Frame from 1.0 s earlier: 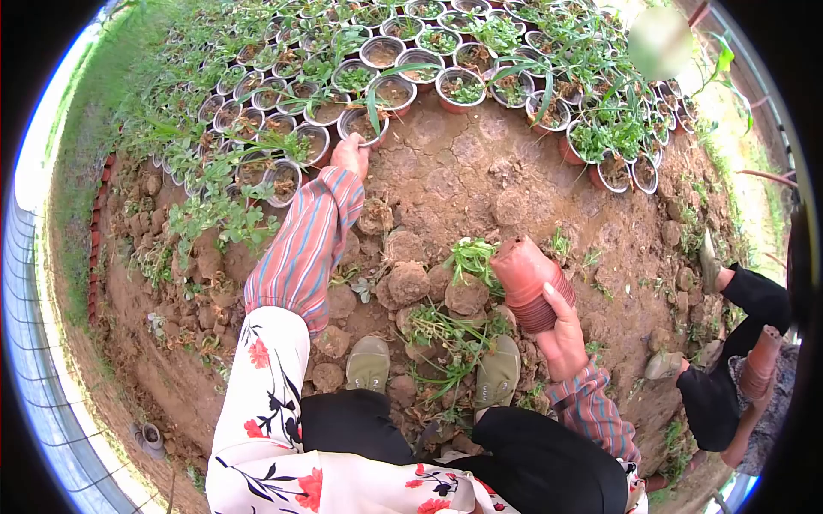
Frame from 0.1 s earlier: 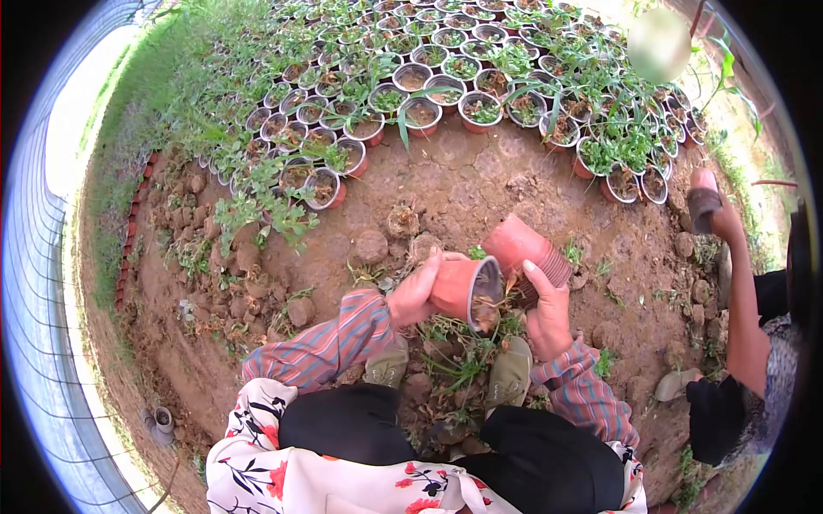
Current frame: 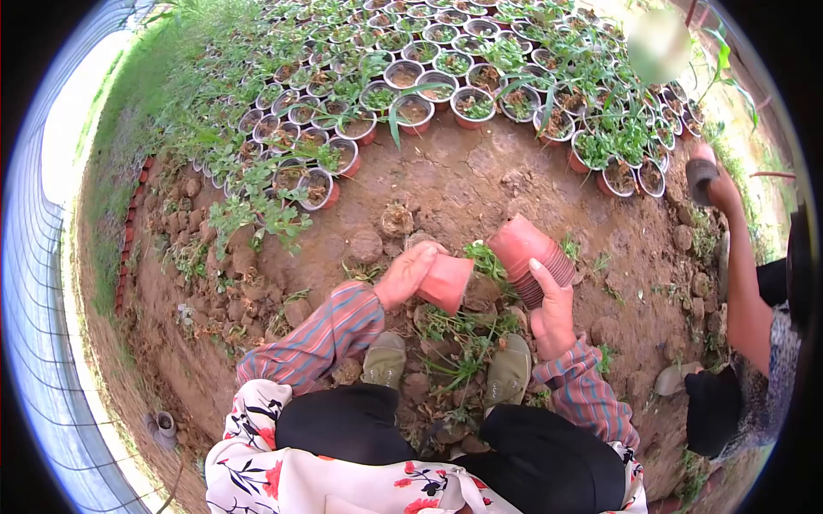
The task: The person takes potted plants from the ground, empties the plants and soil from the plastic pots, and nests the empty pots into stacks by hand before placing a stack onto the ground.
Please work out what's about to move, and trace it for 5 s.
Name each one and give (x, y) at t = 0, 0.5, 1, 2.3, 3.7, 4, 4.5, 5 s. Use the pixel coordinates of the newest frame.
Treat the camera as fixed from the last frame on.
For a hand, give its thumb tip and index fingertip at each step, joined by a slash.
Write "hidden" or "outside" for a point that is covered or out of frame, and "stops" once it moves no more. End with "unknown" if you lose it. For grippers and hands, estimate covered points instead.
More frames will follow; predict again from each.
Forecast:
terracotta-colored plastic pot: (445, 281) (462, 299) (441, 280) (378, 269) hidden hidden hidden hidden
stack of nested terracotta-colored plastic pots: (531, 260) (527, 269) (532, 274) (425, 302) outside outside outside outside
left hand: (428, 249)/(449, 250) (460, 321)/(471, 286) (422, 267)/(435, 250) (389, 313)/(345, 207) outside outside outside outside
right hand: (534, 263)/(538, 248) (532, 268)/(535, 253) (537, 273)/(536, 255) (476, 267)/(442, 237) (228, 298)/(237, 284) (249, 281)/(255, 264) (263, 272)/(268, 256) (270, 263)/(274, 248)

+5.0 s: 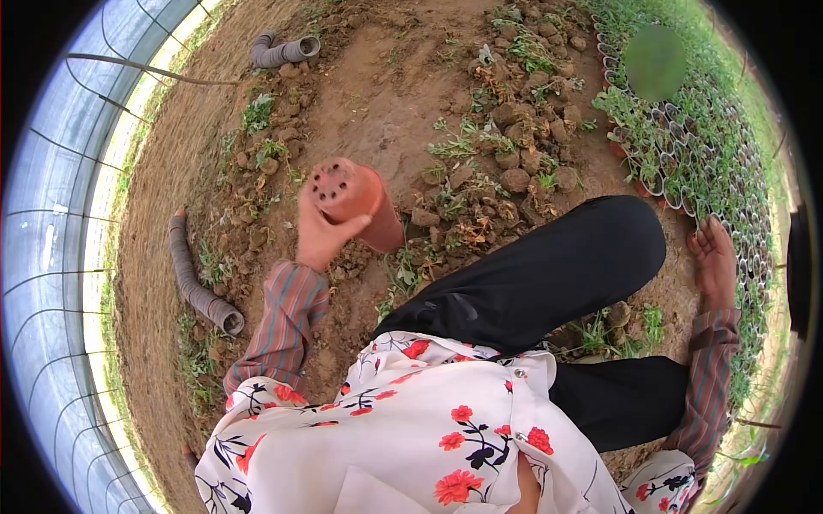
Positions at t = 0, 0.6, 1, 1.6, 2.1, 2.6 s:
stack of nested terracotta-colored plastic pots: (356, 203) (362, 207) (381, 212) (366, 220) (374, 229) (377, 228)
left hand: (365, 217)/(323, 173) (352, 202)/(325, 167) (386, 210)/(382, 153) (344, 209)/(341, 174) (368, 216)/(372, 181) (375, 214)/(377, 181)

